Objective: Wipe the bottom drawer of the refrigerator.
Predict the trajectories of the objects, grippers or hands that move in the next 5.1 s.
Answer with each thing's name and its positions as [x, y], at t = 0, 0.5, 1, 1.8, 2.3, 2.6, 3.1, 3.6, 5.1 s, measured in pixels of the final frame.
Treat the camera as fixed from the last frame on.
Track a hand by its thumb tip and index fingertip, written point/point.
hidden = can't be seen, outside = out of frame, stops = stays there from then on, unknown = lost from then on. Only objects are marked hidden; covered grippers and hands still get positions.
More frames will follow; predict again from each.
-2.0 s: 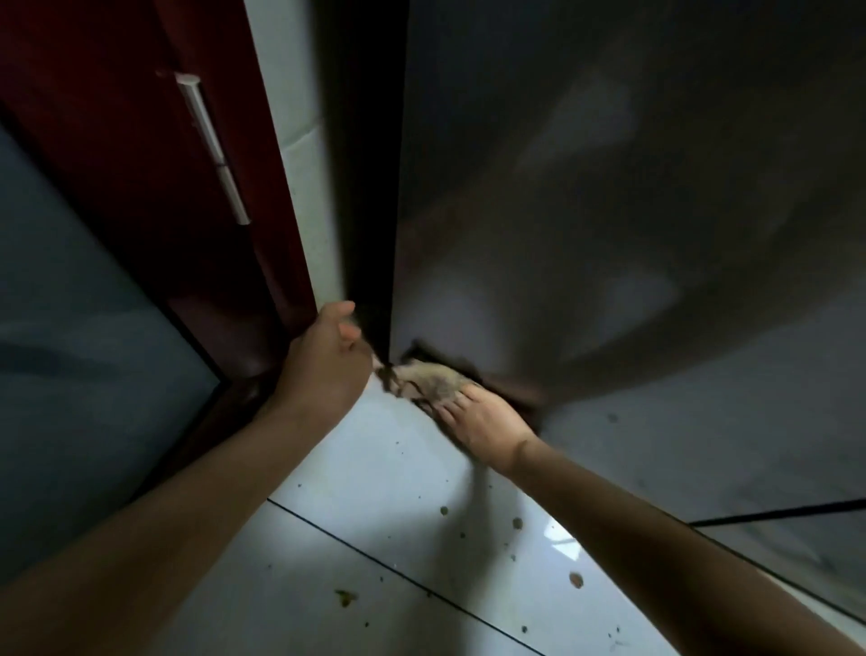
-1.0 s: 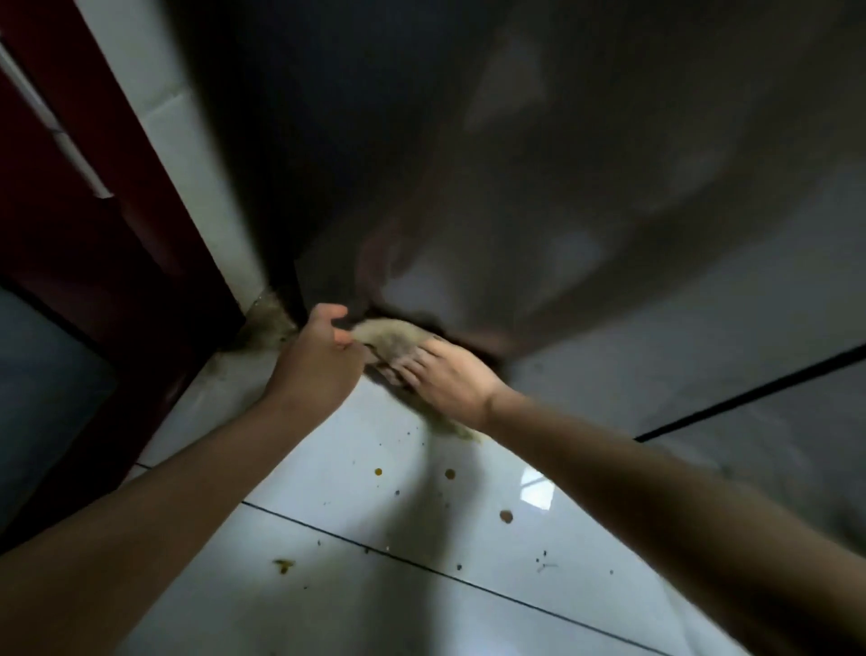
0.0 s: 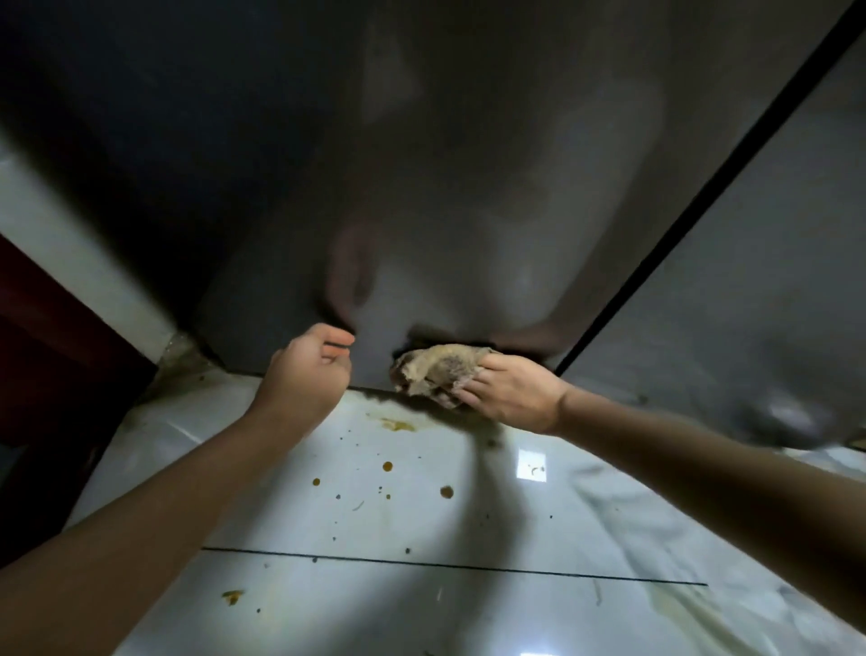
beige cleaning rag: [441, 372] [524, 264] outside hidden hidden hidden hidden hidden hidden
left hand: [337, 359]/[350, 343] [397, 299]/[423, 277] [507, 48]/outside unknown
right hand: [479, 379]/[478, 377] [565, 289]/[552, 294] outside unknown

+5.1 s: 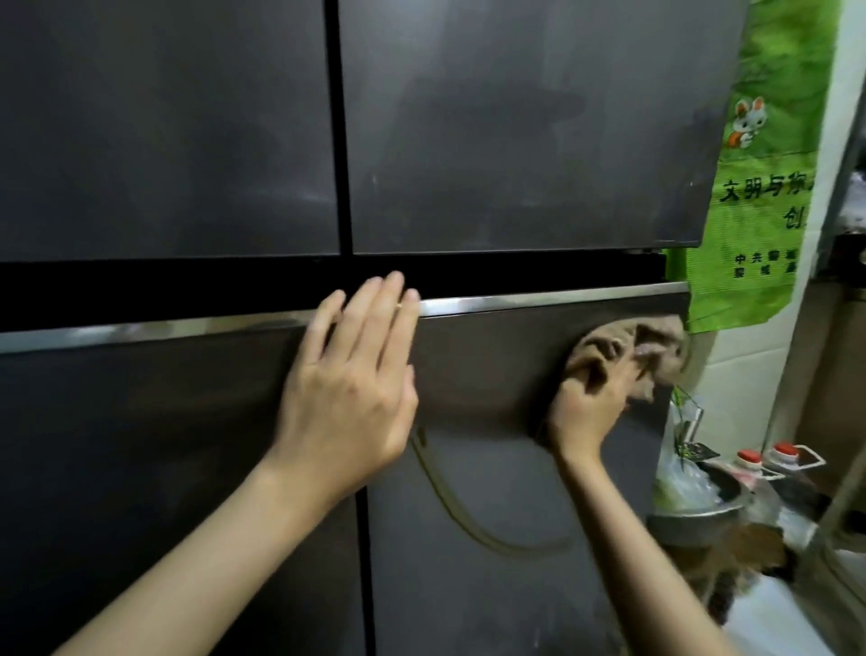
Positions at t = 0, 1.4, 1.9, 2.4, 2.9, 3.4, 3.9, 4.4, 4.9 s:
beige cleaning rag: [629, 352] [514, 394] [574, 394] [621, 394] [634, 377] [654, 438] [628, 443] [621, 463] [525, 501]
left hand: [404, 359]/[397, 287] [382, 354]/[364, 290] [436, 343]/[418, 287] [544, 323]/[520, 284] [576, 319]/[548, 284] [580, 324]/[550, 283] [575, 333]/[553, 279] [570, 381]/[577, 310] [450, 539]/[473, 473]
right hand: [581, 366]/[620, 341] [492, 397]/[505, 368] [548, 397]/[564, 376] [591, 399]/[611, 362] [615, 381]/[627, 344] [639, 436]/[651, 412] [605, 439]/[608, 424] [582, 470]/[590, 429] [491, 516]/[511, 479]

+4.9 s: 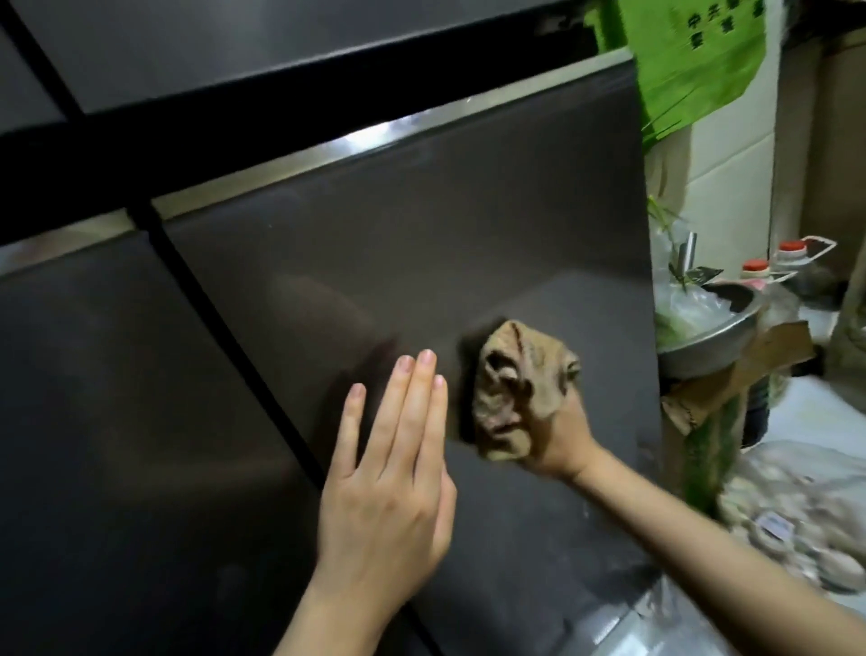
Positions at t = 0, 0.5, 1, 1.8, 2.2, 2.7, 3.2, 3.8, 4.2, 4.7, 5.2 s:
beige cleaning rag: [520, 388] [428, 417] [389, 523] [412, 420] [556, 381] [581, 356] [616, 342] [637, 347] [622, 395] [516, 462] [449, 513]
left hand: [425, 455]/[424, 374] [330, 535]/[328, 456] [303, 561]/[288, 496] [351, 536]/[341, 460] [394, 541]/[355, 465] [410, 505]/[395, 421] [440, 478]/[433, 394] [473, 466]/[467, 388] [473, 467]/[466, 388] [468, 506]/[464, 422] [365, 598]/[350, 522]
right hand: [486, 416]/[500, 372] [410, 459]/[390, 383] [375, 559]/[341, 494] [369, 490]/[379, 426] [511, 405]/[543, 377] [550, 375]/[569, 337] [590, 362]/[615, 326] [611, 364]/[624, 333] [595, 413]/[605, 395] [476, 489]/[466, 453] [422, 545]/[423, 482]

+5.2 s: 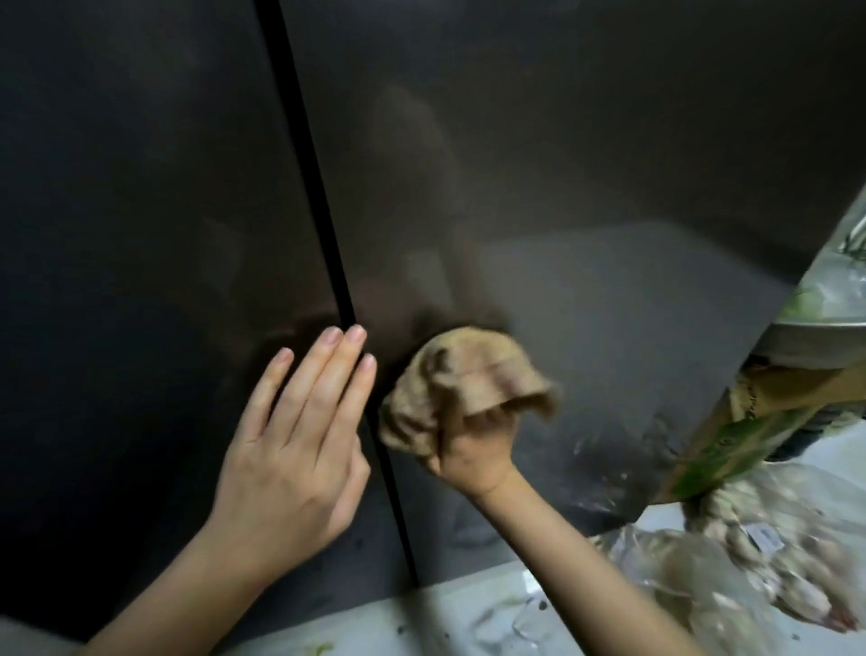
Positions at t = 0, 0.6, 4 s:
beige cleaning rag: [460, 385] [441, 456] [638, 457]
left hand: [349, 423]/[358, 344] [301, 412]/[290, 324] [585, 425]/[589, 392]
right hand: [421, 402]/[445, 345] [408, 469]/[420, 451] [661, 510]/[639, 473]

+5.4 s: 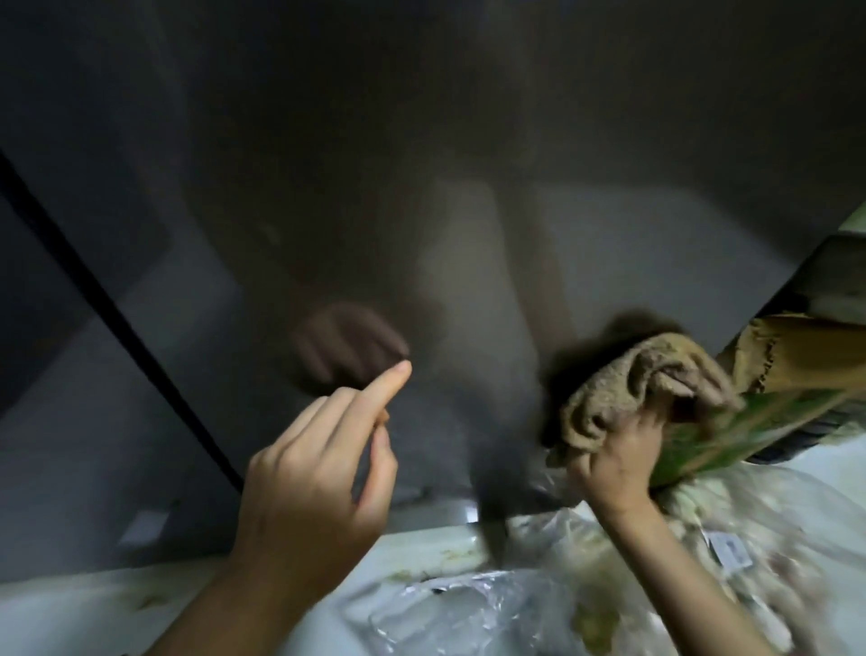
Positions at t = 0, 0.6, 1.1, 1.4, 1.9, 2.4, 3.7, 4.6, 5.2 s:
beige cleaning rag: [641, 390] [387, 393] [259, 411] [311, 483] [379, 483] [449, 499] [639, 405] [491, 482] [293, 484]
left hand: [373, 420]/[403, 362] [194, 452]/[178, 389] [115, 462]/[133, 417] [143, 477]/[171, 444] [222, 479]/[248, 449] [276, 469]/[300, 451] [459, 477]/[470, 446] [375, 488]/[380, 474] [202, 540]/[216, 518]
right hand: [579, 409]/[609, 375] [343, 402]/[360, 393] [233, 423]/[216, 421] [332, 509]/[353, 508] [385, 511]/[422, 522] [446, 488]/[460, 506] [558, 460]/[582, 369] [493, 487]/[483, 488] [321, 528]/[313, 520]

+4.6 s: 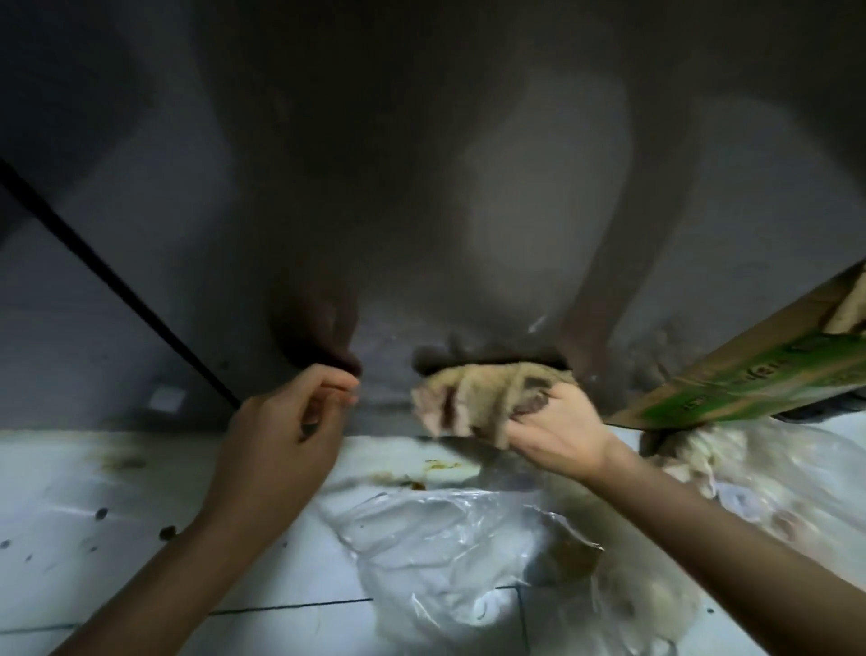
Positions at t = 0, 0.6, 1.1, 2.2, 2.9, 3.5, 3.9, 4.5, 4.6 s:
beige cleaning rag: [487, 402] [268, 378] [327, 441] [526, 439] [551, 442] [441, 392] [324, 337] [593, 325] [656, 335]
left hand: [346, 391]/[355, 377] [150, 423]/[167, 401] [189, 432]/[199, 417] [320, 414]/[344, 404] [392, 429]/[416, 408] [391, 407]/[420, 390] [253, 409]/[277, 401] [331, 413]/[356, 396] [366, 410]/[390, 401]
right hand: [488, 407]/[477, 407] [295, 426]/[290, 417] [315, 458]/[339, 441] [529, 448]/[528, 450] [563, 464]/[571, 487] unknown

